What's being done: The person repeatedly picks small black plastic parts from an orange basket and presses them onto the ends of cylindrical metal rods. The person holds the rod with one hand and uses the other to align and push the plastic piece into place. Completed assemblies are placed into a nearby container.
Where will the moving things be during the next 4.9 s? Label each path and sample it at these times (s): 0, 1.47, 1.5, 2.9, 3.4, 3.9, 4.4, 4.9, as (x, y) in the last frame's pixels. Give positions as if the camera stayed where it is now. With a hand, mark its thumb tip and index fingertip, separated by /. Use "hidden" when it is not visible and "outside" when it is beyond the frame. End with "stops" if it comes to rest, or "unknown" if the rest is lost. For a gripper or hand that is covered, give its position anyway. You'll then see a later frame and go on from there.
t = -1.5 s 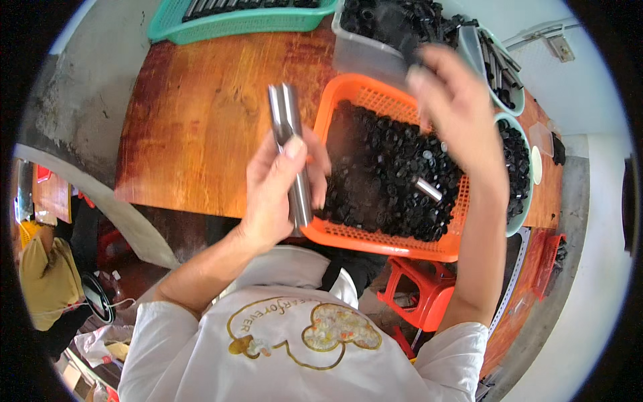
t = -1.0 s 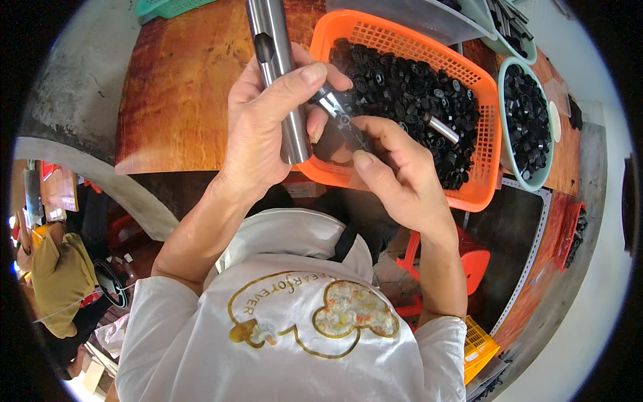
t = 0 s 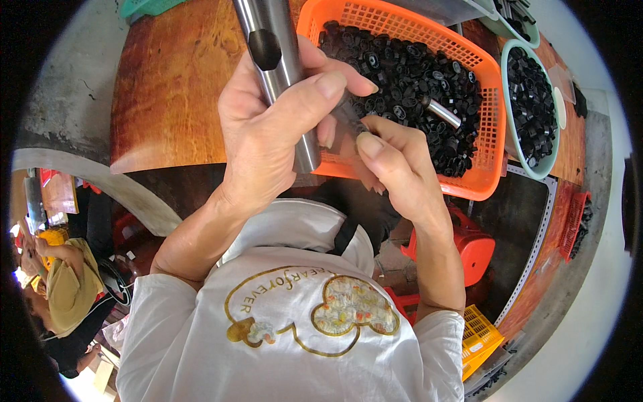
steel tube with oval side hole: (283, 75) (280, 83) (276, 79) (288, 92) (284, 99) (287, 98) (287, 96) (281, 91)
long black plastic insert with threaded end: (351, 121) (358, 114) (357, 116) (335, 157) (333, 155) (328, 155) (324, 155) (319, 155)
left hand: (325, 72)/(323, 50) (249, 32)/(309, 36) (235, 27)/(306, 30) (215, 10)/(284, 14) (215, 27)/(276, 22) (230, 34)/(278, 32) (233, 30)/(278, 30) (213, 15)/(278, 14)
right hand: (358, 138)/(354, 161) (367, 139)/(358, 162) (368, 140)/(359, 164) (332, 164)/(321, 185) (326, 159)/(324, 187) (318, 159)/(315, 193) (316, 158)/(307, 182) (323, 163)/(303, 181)

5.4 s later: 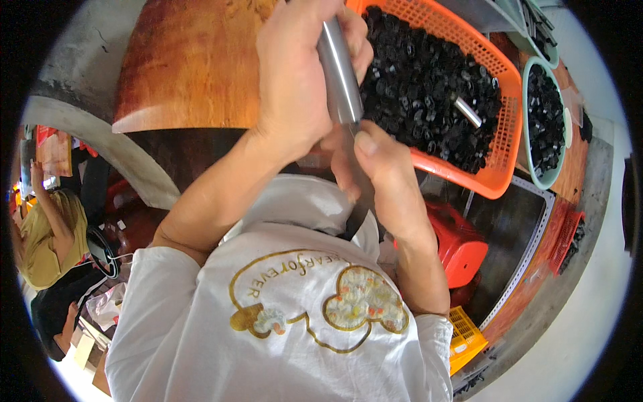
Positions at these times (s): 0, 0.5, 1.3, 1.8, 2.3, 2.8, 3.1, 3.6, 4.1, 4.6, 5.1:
steel tube with oval side hole: (337, 55) (327, 43) (329, 49) (342, 52) (342, 57) (344, 56) (341, 59) (338, 58) (330, 59) stops
left hand: outside/(347, 17) outside outside outside outside outside outside/(347, 2) outside/(340, 7) outside/(333, 3) outside/(335, 2) outside
right hand: (361, 132)/(332, 146) (359, 133)/(329, 144) (353, 124)/(319, 135) (364, 122)/(333, 151) (364, 120)/(340, 160) (364, 120)/(334, 157) (361, 122)/(330, 152) (353, 124)/(328, 152) (350, 124)/(332, 155) (352, 130)/(337, 161) (346, 131)/(336, 158)

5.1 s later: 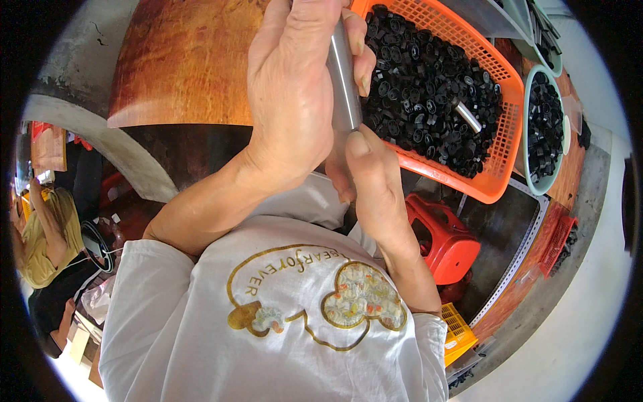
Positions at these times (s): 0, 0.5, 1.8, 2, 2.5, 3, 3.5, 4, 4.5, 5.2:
steel tube with oval side hole: (342, 64) (343, 66) (312, 22) (313, 21) (322, 22) (322, 22) (333, 33) (363, 73) (377, 57) (398, 61)
long black plastic insert with threaded end: hidden (345, 149) (350, 129) (352, 130) (355, 123) (360, 133) (363, 141) (353, 177) (397, 141) (423, 139)
left hand: outside outside/(356, 11) outside/(326, 1) outside outside outside/(332, 3) outside/(340, 12) outside/(381, 50) outside/(376, 29) (390, 15)/(389, 30)
right hand: (349, 136)/(336, 161) (330, 151)/(333, 151) (352, 153)/(396, 97) (359, 150)/(393, 96) (359, 145)/(399, 90) (380, 151)/(411, 95) (356, 175)/(448, 80) (297, 190)/(420, 55) (345, 165)/(400, 124) (386, 145)/(431, 127)

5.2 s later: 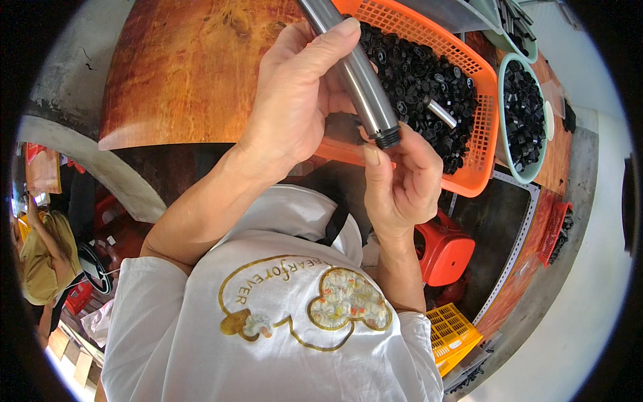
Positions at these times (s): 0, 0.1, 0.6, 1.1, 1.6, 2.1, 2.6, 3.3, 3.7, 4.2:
steel tube with oval side hole: (356, 66) (358, 66) (346, 66) (337, 72) (349, 69) (342, 75) (334, 70) (345, 55) (343, 55) (336, 56)
long black plastic insert with threaded end: (388, 138) (388, 137) (359, 144) (337, 155) (346, 151) (343, 159) (335, 157) (370, 136) (367, 135) (334, 144)
left hand: (342, 24)/(345, 38) (348, 24)/(345, 34) (350, 23)/(342, 34) (349, 30)/(358, 65) (347, 19)/(360, 46) (340, 5)/(355, 42) (330, 14)/(347, 44) (349, 3)/(346, 15) (349, 5)/(345, 18) outside/(355, 27)
right hand: (354, 148)/(396, 125) (354, 147)/(395, 124) (329, 156)/(383, 98) (305, 185)/(369, 71) (318, 163)/(375, 62) (319, 182)/(374, 68) (312, 184)/(366, 69) (338, 166)/(399, 75) (336, 155)/(391, 78) (304, 155)/(377, 68)

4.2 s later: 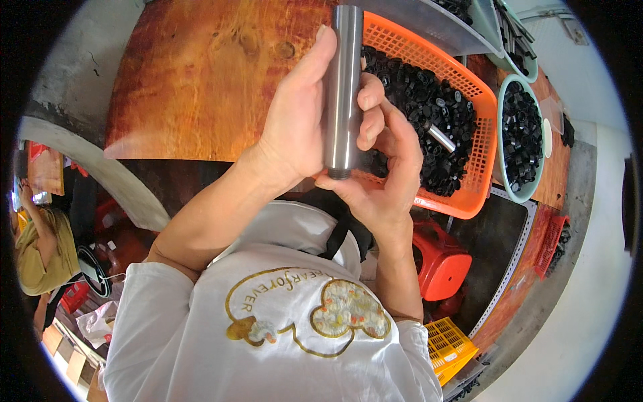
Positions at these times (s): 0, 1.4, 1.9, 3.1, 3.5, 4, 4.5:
steel tube with oval side hole: (344, 88) (345, 88) (356, 94) (261, 67) (276, 70) (278, 67) (271, 62)
long black plastic insert with threaded end: (339, 173) (329, 157) (331, 160) (251, 137) (265, 143) (268, 143) (249, 135)
orange basket of black plastic parts: (407, 115) (407, 115) (407, 113) (296, 96) stops
left hand: (320, 26)/(363, 61) (340, 43)/(368, 54) (365, 58)/(371, 69) (244, 25)/(281, 39) (265, 28)/(289, 48) (261, 25)/(295, 43) (257, 26)/(296, 42)
right hand: (310, 180)/(381, 99) (384, 84)/(385, 69) (387, 82)/(389, 70) (295, 29)/(294, 25) (286, 44)/(283, 26) (290, 48)/(287, 26) (283, 45)/(294, 29)

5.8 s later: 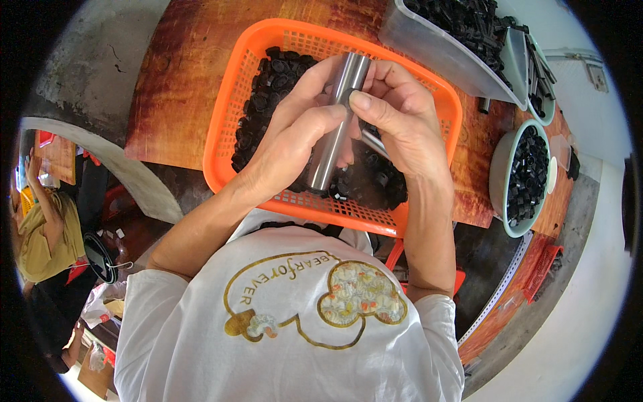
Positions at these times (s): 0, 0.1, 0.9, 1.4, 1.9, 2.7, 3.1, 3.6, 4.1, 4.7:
steel tube with oval side hole: (338, 121) (337, 122) (338, 109) (337, 113) (343, 106) (348, 117) (347, 118) (354, 122) (357, 130) (358, 132)
long black plastic insert with threaded end: (315, 191) (313, 191) (305, 186) (305, 189) (314, 189) (328, 189) (324, 193) hidden hidden hidden
small black oval plastic button: (353, 98) (353, 100) (352, 94) (348, 98) (361, 97) (363, 92) (362, 100) (370, 107) (376, 119) (373, 123)
left hand: (340, 109)/(349, 64) (340, 111)/(348, 64) (346, 104)/(350, 65) (342, 108)/(347, 62) (347, 110)/(349, 57) (347, 105)/(350, 55) (352, 117)/(352, 63) (357, 122)/(361, 72) (357, 130)/(366, 78) (360, 129)/(371, 82)
right hand: (357, 93)/(355, 78) (355, 92)/(354, 78) (357, 89)/(355, 81) (371, 102)/(360, 75) (367, 104)/(371, 107) (370, 98)/(353, 87) (370, 106)/(350, 93) (374, 117)/(357, 90) (378, 126)/(364, 98) (376, 128)/(365, 104)

